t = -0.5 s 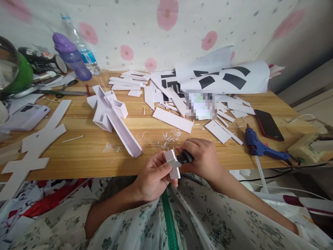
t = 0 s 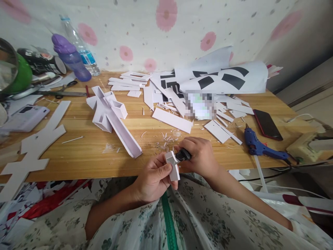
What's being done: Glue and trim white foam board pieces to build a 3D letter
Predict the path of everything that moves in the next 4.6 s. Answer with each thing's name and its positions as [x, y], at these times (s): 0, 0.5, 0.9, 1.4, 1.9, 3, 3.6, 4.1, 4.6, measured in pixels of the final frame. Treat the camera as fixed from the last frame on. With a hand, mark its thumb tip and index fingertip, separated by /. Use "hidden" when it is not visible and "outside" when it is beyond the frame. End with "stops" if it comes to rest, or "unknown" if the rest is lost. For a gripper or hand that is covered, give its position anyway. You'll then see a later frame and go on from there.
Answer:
small white foam board piece: [173, 167] [173, 162] [171, 157] [173, 160] [173, 162] [179, 174] [171, 149] [169, 156] [125, 145]
black utility knife: [182, 156] [191, 142] [186, 162] [185, 159] [191, 146] [185, 144] [192, 149] [192, 155] [191, 143]
left hand: [171, 164]/[173, 167] [173, 161]/[172, 164] [173, 157]/[173, 162] [174, 161]/[178, 157] [174, 160]/[172, 166] [176, 167]/[175, 175] [163, 155]/[166, 166] [165, 158]/[171, 160] [123, 144]/[121, 136]
right hand: [177, 149]/[182, 154] [189, 144]/[188, 145] [181, 161]/[182, 161] [183, 159]/[182, 159] [188, 148]/[184, 147] [189, 147]/[183, 142] [177, 155]/[178, 154] [175, 165]/[179, 170] [177, 147]/[173, 145]

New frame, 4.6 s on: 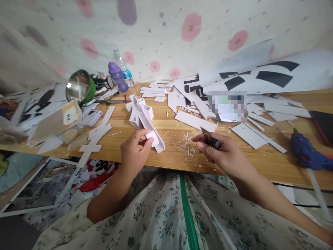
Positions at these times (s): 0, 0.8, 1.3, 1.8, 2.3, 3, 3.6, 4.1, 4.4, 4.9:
small white foam board piece: [152, 138] [155, 139] [155, 139] [154, 139] [185, 145] [195, 148] [193, 148] [192, 150] stops
black utility knife: [211, 140] [216, 144] [213, 145] [211, 146] [207, 147] [208, 158] [203, 153] [202, 154] [202, 157] [202, 159]
left hand: [151, 137]/[149, 131] [152, 137]/[152, 135] [153, 137]/[153, 134] [153, 137]/[153, 134] [180, 150]/[179, 149] [197, 144]/[194, 153] [195, 144]/[195, 150] [194, 146]/[191, 155] [195, 146]/[194, 153] [192, 148]/[196, 154]
right hand: [197, 142]/[194, 142] [200, 146]/[198, 145] [198, 147]/[196, 147] [197, 147]/[195, 147] [193, 149]/[188, 144] [205, 153]/[202, 151] [199, 147]/[205, 153] [199, 147]/[204, 153] [197, 150]/[203, 156] [198, 152]/[204, 156]

